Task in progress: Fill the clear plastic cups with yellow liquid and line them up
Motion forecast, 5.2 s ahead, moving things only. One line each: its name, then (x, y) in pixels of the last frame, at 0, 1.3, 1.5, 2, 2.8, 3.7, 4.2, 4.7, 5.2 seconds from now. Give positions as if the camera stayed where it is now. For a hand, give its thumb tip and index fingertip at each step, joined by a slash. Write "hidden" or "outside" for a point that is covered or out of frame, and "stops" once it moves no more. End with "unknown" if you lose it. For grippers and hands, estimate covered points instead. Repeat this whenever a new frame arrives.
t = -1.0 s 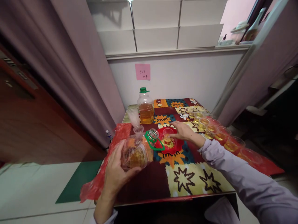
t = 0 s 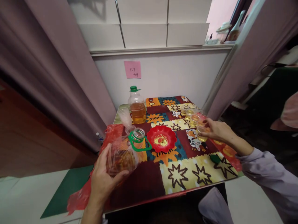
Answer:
open oil bottle with green handle: (124, 156) (124, 157) (125, 157) (126, 158) (127, 158) (128, 155) (134, 155) (126, 161) (127, 160)
clear plastic cup: (203, 129) (209, 135) stops
clear plastic cup: (130, 129) (130, 129) (130, 129) (131, 133) (134, 122) (160, 135) stops
left hand: (127, 167)/(109, 145) (126, 172)/(107, 147) (128, 174)/(109, 148) (129, 178)/(107, 149) (129, 178)/(108, 149) (132, 171)/(112, 145) (135, 173)/(118, 144) (86, 173)/(100, 167) (92, 173)/(105, 165)
right hand: (198, 131)/(202, 123) (190, 126)/(191, 126) (150, 133)/(150, 134) (131, 137)/(131, 138) (136, 126)/(137, 127) (163, 137)/(161, 134) (136, 177)/(133, 144) (140, 170)/(136, 142) (145, 166)/(138, 140)

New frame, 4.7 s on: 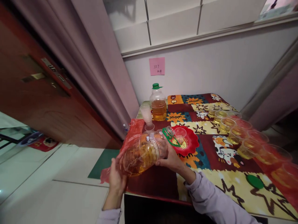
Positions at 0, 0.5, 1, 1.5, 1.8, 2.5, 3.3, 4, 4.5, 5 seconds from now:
open oil bottle with green handle: (143, 154) (144, 152) (143, 153) (144, 152) (144, 152) (144, 151) (146, 150) stops
left hand: (113, 155)/(123, 153) (117, 156)/(127, 152) (120, 155)/(121, 152) (123, 151)/(125, 147) (123, 150)/(127, 146) (124, 148)/(127, 145) (125, 146)/(127, 144) (126, 145)/(129, 142) stops
right hand: (154, 166)/(153, 137) (159, 163)/(155, 136) (161, 153)/(163, 131) (164, 147)/(164, 132) (164, 147)/(164, 133) (165, 145)/(163, 135) (168, 143)/(164, 134) stops

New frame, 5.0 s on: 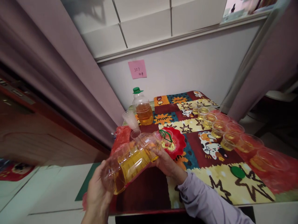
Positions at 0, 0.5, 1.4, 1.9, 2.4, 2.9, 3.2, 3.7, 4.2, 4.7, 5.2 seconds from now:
open oil bottle with green handle: (132, 162) (132, 162) (132, 163) (132, 163) (133, 162) (131, 161) (127, 161) stops
clear plastic cup: (168, 138) (168, 138) (168, 138) (168, 138) (168, 138) (168, 138) (168, 138) (166, 138) (174, 133) (245, 149) (244, 148)
left hand: (109, 161)/(111, 158) (108, 162)/(111, 158) (108, 162)/(111, 159) (107, 163)/(111, 160) (108, 163)/(110, 160) (113, 166)/(115, 162) (123, 178)/(114, 153) (129, 176)/(115, 155) (128, 175)/(115, 151) (125, 173)/(114, 149) (125, 174)/(113, 150)
right hand: (154, 150)/(150, 141) (154, 151)/(149, 142) (154, 150)/(147, 145) (154, 150)/(148, 143) (153, 152)/(150, 139) (141, 167)/(142, 145) (124, 180)/(127, 155) (164, 142)/(163, 129) (171, 136)/(173, 121) (237, 150)/(241, 134) (235, 154)/(241, 145)

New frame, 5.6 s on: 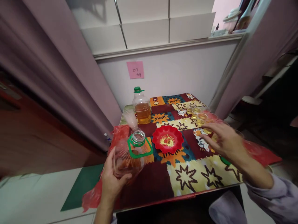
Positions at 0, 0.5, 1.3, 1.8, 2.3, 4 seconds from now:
open oil bottle with green handle: (129, 157) (124, 162) (127, 158) (128, 157) (130, 155) (133, 151)
clear plastic cup: (136, 133) (136, 133) (136, 133) (151, 130) (165, 128) (164, 128)
red scalloped bowl: (168, 139) (165, 141) (165, 134) stops
left hand: (129, 173)/(114, 149) (124, 180)/(109, 154) (127, 177)/(110, 153) unknown
right hand: (200, 136)/(201, 129) (156, 134)/(157, 127) (174, 125)/(175, 123) unknown

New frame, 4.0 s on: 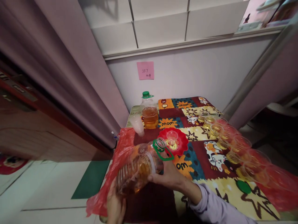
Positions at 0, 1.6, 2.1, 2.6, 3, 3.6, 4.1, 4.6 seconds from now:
open oil bottle with green handle: (139, 169) (139, 161) (141, 160) (140, 160) (140, 159) stops
right hand: (145, 182)/(143, 159) (156, 152)/(160, 137) (158, 150)/(158, 139) (157, 149)/(158, 138) (158, 148)/(158, 138) (159, 147)/(158, 138) stops

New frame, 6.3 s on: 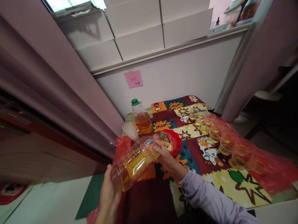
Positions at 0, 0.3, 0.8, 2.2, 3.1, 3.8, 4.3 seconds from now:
left hand: (114, 166)/(121, 158) (115, 165)/(121, 158) (114, 165)/(121, 157) (113, 164)/(119, 158) (113, 166)/(119, 159) (115, 167)/(120, 162) (121, 169)/(125, 165)

